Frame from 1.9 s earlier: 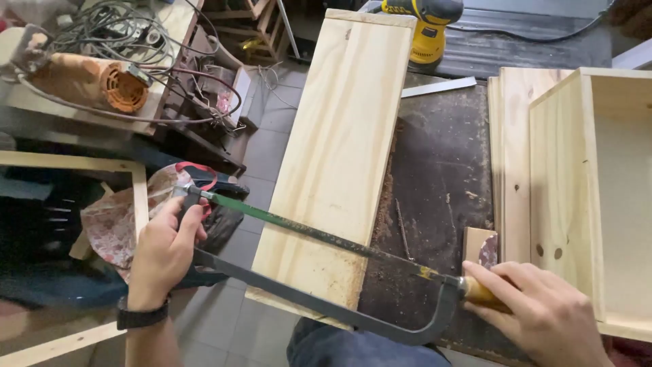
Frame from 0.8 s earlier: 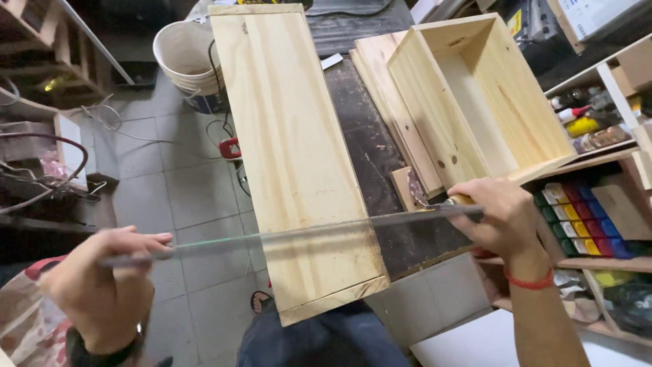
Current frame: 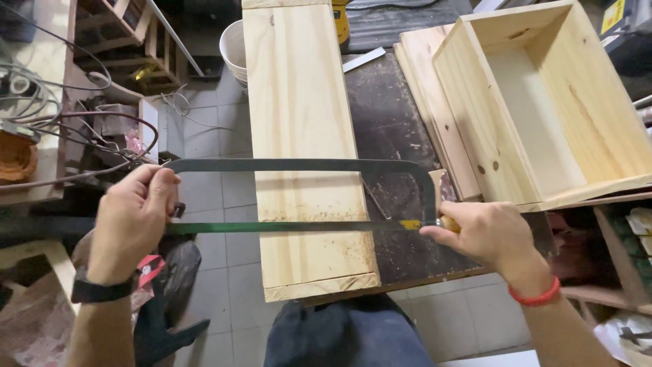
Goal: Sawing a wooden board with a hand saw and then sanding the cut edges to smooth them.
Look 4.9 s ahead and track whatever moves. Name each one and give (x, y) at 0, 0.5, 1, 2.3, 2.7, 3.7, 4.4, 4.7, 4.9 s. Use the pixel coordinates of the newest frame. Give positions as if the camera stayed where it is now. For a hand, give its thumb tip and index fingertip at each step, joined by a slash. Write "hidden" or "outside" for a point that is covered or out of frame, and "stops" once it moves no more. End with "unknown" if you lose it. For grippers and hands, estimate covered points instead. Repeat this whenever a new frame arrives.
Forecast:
hacksaw with green blade and wooden handle: (295, 226) (295, 226) (332, 241) (292, 232) (316, 248) (302, 254) (301, 249) (290, 235) (334, 268)
left hand: (169, 171)/(179, 195) (156, 165)/(163, 178) (207, 177)/(205, 189) (159, 163)/(152, 176) (184, 178)/(183, 188) (166, 174)/(166, 187) (168, 174)/(160, 188) (168, 166)/(156, 180) (212, 204)/(202, 210)
right hand: (425, 233)/(462, 230) (417, 239)/(453, 238) (454, 258)/(494, 260) (412, 249)/(448, 250) (435, 264)/(466, 260) (423, 276)/(458, 275) (422, 269)/(457, 267) (417, 257)/(451, 257) (455, 286)/(493, 280)

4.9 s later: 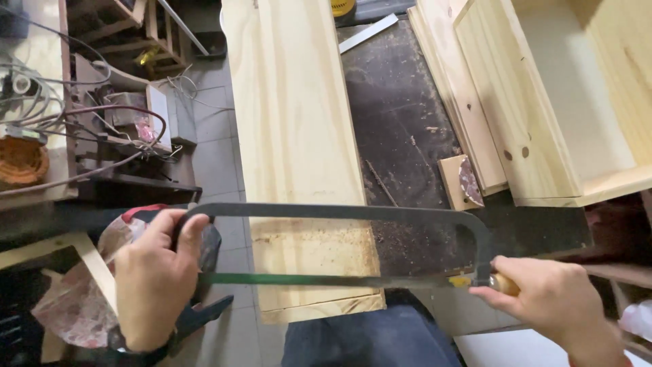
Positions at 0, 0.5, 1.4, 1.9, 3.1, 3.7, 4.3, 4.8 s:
hacksaw with green blade and wooden handle: (336, 280) (288, 251) (342, 276) (296, 263) (335, 291) (309, 313) (312, 230) (356, 221)
left hand: (202, 219)/(195, 223) (139, 175)/(130, 193) (204, 210)/(199, 214) (152, 188)/(147, 199) (201, 217)/(191, 220) (113, 352)/(122, 332) (140, 268)/(156, 227) (208, 172)/(212, 197)
right hand: (473, 295)/(517, 290) (424, 264)/(463, 265) (477, 296)/(517, 293) (431, 280)/(475, 284) (469, 308)/(509, 310) (482, 284)/(472, 274) (463, 297)/(458, 265) (504, 299)/(493, 276)

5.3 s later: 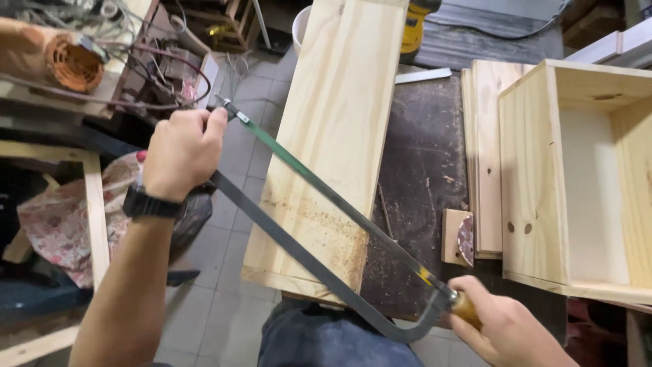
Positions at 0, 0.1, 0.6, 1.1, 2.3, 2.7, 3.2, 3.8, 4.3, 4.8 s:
hacksaw with green blade and wooden handle: (334, 198) (335, 213) (338, 218) (335, 210) (308, 181) (309, 178) (319, 182) (330, 225) (332, 202) (313, 194)
left hand: (221, 106)/(212, 148) (220, 131)/(201, 174) (231, 129)/(207, 170) (229, 118)/(217, 154) (195, 81)/(212, 121) (194, 73)/(213, 112) (212, 78)/(226, 114) (220, 122)/(229, 159) (242, 96)/(238, 131) (199, 99)/(205, 130)
right hand: (448, 316)/(449, 297) (469, 324)/(465, 291) (463, 340)/(462, 305) (443, 318)/(445, 282) (429, 317)/(430, 282) (420, 316)/(424, 278) (428, 341)/(429, 300) (445, 366)/(446, 334) (435, 343)/(440, 328) (421, 316)/(439, 299)

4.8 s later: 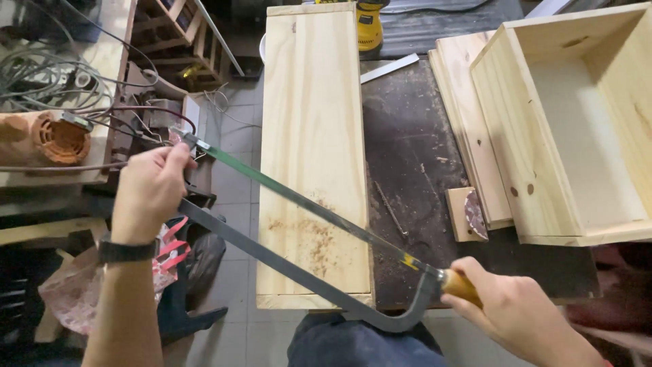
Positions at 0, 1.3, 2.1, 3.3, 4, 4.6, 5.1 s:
hacksaw with green blade and wooden handle: (311, 207) (382, 237) (380, 230) (348, 188) (358, 221) (344, 215) (337, 208)
left hand: (183, 145)/(194, 171) (261, 169)/(248, 204) (258, 168)/(244, 205) (231, 124)/(215, 160) (237, 157)/(216, 194) (228, 143)/(214, 180) (204, 145)/(219, 175)
right hand: (445, 301)/(458, 279) (515, 335)/(513, 312) (519, 321)/(524, 310) (470, 283)/(486, 271) (484, 309)/(499, 301) (465, 307)/(482, 299) (463, 295)/(486, 288)

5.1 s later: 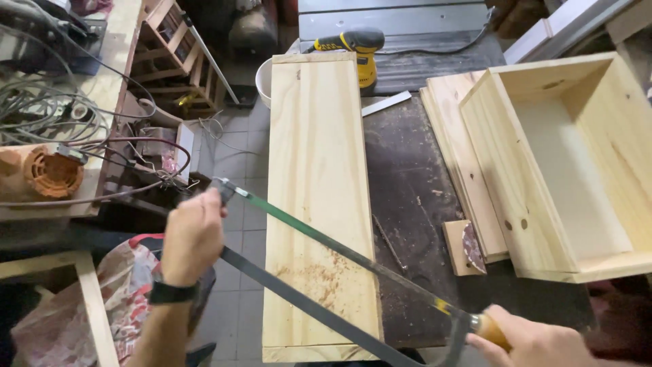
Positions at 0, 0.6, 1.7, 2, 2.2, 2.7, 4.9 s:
hacksaw with green blade and wooden handle: (341, 249) (313, 233) (335, 255) (334, 255) (302, 259) (275, 247) (327, 263)
left hand: (209, 186)/(222, 215) (175, 181)/(199, 208) (181, 239)/(194, 261) (180, 230)/(202, 263) (147, 253)/(172, 284) (131, 232)/(156, 265) (191, 261)/(201, 279)
right hand: (468, 337)/(489, 329) (444, 318)/(468, 307) (468, 307)/(489, 293) (475, 302)/(490, 288) (443, 286)/(468, 272) (422, 288)/(445, 271) (584, 281)/(572, 239)

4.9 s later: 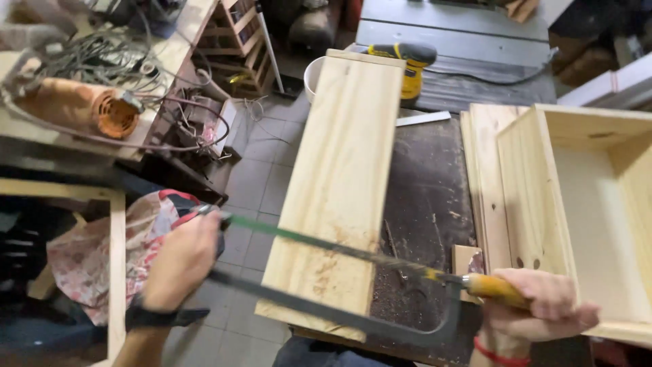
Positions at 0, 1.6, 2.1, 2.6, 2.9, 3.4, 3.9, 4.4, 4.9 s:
hacksaw with green blade and wooden handle: (334, 248) (335, 261) (355, 251) (329, 220) (349, 244) (328, 223) (334, 226) (355, 245) (344, 233)
left hand: (214, 219)/(218, 237) (217, 212)/(221, 243) (254, 170)/(251, 199) (229, 154)/(230, 181) (240, 171)/(236, 197) (229, 149)/(228, 176) (231, 158)/(230, 186) (247, 168)/(240, 194) (236, 164)/(228, 192)
right hand: (586, 320)/(584, 278) (506, 340)/(503, 310) (477, 355)/(466, 307) (454, 319)/(465, 305) (467, 336)/(468, 321) (452, 329)/(462, 310) (460, 334)/(473, 319) (475, 345)/(483, 339) (466, 336)/(475, 331)

